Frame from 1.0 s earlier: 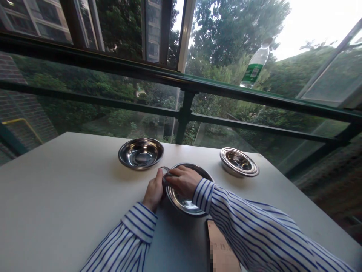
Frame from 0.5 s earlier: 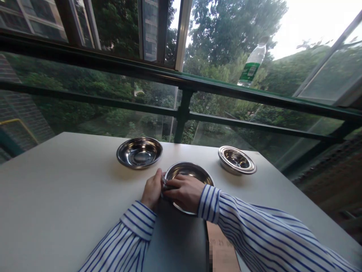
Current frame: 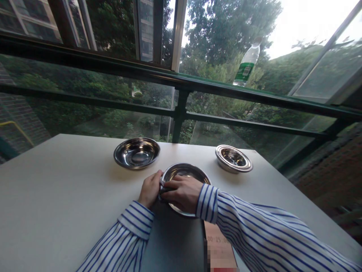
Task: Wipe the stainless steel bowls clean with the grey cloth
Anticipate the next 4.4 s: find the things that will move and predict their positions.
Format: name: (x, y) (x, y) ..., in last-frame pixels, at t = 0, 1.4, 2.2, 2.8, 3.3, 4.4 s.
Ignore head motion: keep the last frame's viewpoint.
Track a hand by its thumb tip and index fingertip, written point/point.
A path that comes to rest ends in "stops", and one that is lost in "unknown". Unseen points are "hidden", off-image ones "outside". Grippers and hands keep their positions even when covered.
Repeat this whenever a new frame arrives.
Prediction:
stainless steel bowl: (186, 189) (206, 183) stops
grey cloth: (163, 193) (223, 186) (231, 178) (231, 166) (227, 166) (217, 150)
left hand: (163, 171)/(167, 176) (156, 167)/(154, 165) (235, 173)/(232, 164) (233, 170)/(222, 154) (219, 156)/(217, 155) (201, 148)/(199, 142)
right hand: (167, 202)/(162, 199) (225, 181)/(219, 169) (233, 185)/(234, 163) (241, 157)/(234, 158) (252, 143)/(245, 144) (239, 149)/(230, 147)

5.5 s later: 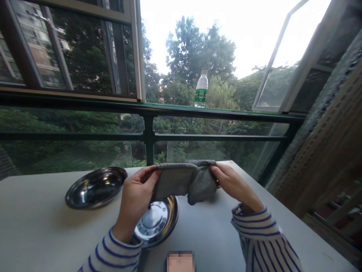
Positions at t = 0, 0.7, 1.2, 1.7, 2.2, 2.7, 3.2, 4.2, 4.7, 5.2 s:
grey cloth: (184, 181) (177, 182) (180, 182) (173, 183) (178, 194) (179, 199) (175, 178) (178, 192) (179, 199) (193, 202)
left hand: (163, 170)/(161, 167) (142, 163)/(140, 163) (151, 167)/(150, 169) (175, 180)/(170, 171) (171, 180)/(166, 163) (166, 178)/(162, 169) (165, 175)/(163, 171) (174, 186)/(173, 182) (171, 178)/(170, 176) unknown
right hand: (211, 165)/(209, 176) (216, 171)/(208, 165) (206, 164)/(207, 169) (186, 180)/(175, 176) (186, 180)/(183, 171) (189, 176)/(189, 166) (189, 179)/(188, 165) (192, 189)/(183, 167) (178, 191)/(173, 183) (196, 189)/(191, 184)

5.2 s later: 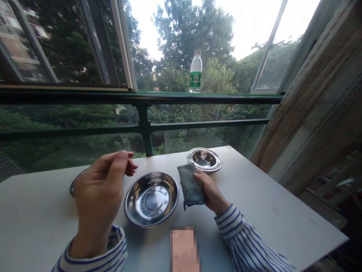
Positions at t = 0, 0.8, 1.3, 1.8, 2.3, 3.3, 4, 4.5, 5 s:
stainless steel bowl: (152, 199) (152, 199) (150, 199) (150, 193) (154, 186) (150, 171) (139, 163) (142, 166) (138, 163)
grey cloth: (191, 185) (192, 184) (192, 185) (190, 186) (191, 186) (166, 166) (158, 165) (163, 166) (162, 170)
right hand: (193, 173)/(188, 170) (194, 176)/(193, 169) (194, 176)/(192, 169) (192, 176)/(190, 170) (194, 174)/(189, 170) (171, 182)/(164, 166) (159, 182)/(150, 170) (161, 178)/(155, 163) (159, 182)/(155, 166)

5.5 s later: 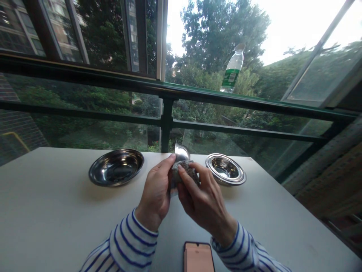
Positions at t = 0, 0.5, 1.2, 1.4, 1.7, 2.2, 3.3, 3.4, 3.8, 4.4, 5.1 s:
stainless steel bowl: (179, 165) (182, 164) (181, 168) (184, 166) (182, 166) (182, 166) (179, 170) (178, 170) (181, 171) (180, 166) (182, 177)
grey cloth: (186, 173) (187, 173) (186, 179) (191, 185) (184, 181) (185, 181) (191, 192) (188, 190) (196, 186) (184, 177) (195, 171)
left hand: (178, 156)/(183, 157) (181, 157)/(186, 159) (180, 158)/(186, 161) (182, 159)/(189, 161) (181, 158)/(187, 160) (180, 157)/(185, 162) (178, 158)/(181, 158) (177, 157)/(180, 156) (181, 158)/(184, 160) (180, 157)/(185, 160) (182, 159)/(188, 171)
right hand: (183, 185)/(180, 167) (186, 182)/(183, 164) (186, 185)/(183, 167) (188, 181)/(186, 164) (187, 185)/(183, 167) (186, 187)/(181, 169) (190, 183)/(186, 165) (187, 185)/(183, 166) (192, 181)/(188, 161) (186, 191)/(177, 173) (193, 183)/(185, 167)

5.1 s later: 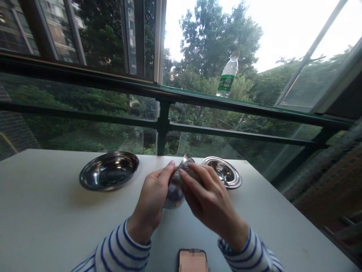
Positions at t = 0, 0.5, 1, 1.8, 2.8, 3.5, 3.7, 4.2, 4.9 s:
grey cloth: (190, 175) (186, 179) (185, 182) (194, 176) (190, 180) (190, 178) (199, 198) (192, 203) (199, 201)
left hand: (177, 163)/(184, 175) (181, 165)/(185, 174) (178, 163)/(183, 174) (176, 161)/(180, 173) (182, 164)/(184, 175) (182, 165)/(189, 166) (185, 167)/(190, 165) (186, 169)/(191, 168) (191, 170)/(194, 167)
right hand: (188, 187)/(180, 170) (185, 190)/(178, 176) (183, 195)/(174, 182) (189, 189)/(181, 176) (187, 192)/(179, 180) (189, 189)/(184, 172) (195, 182)/(189, 167) (192, 186)/(188, 168) (197, 182)/(191, 165)

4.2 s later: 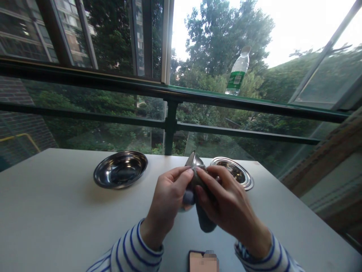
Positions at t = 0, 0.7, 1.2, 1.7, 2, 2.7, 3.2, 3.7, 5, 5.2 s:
stainless steel bowl: (191, 179) (192, 182) (190, 176) (188, 172) (189, 175) (192, 183) (189, 178) (191, 177) (190, 186) (194, 185)
grey cloth: (203, 204) (210, 202) (201, 207) (206, 202) (203, 205) (208, 206) (204, 207) (212, 201) (206, 208) (213, 203)
left hand: (196, 169)/(201, 168) (201, 170)/(204, 167) (198, 168)/(203, 167) (202, 171)/(205, 168) (200, 171)/(205, 167) (200, 172)/(205, 169) (198, 169)/(200, 165) (204, 173)/(207, 170) (198, 171)/(204, 172) (203, 174)/(206, 174)
right hand: (202, 187)/(198, 168) (207, 182)/(200, 165) (203, 188)/(196, 170) (207, 184)/(199, 167) (205, 186)/(197, 169) (205, 185)/(197, 170) (203, 188)/(194, 171) (209, 178)/(202, 165) (204, 184)/(196, 170) (208, 179)/(201, 167)

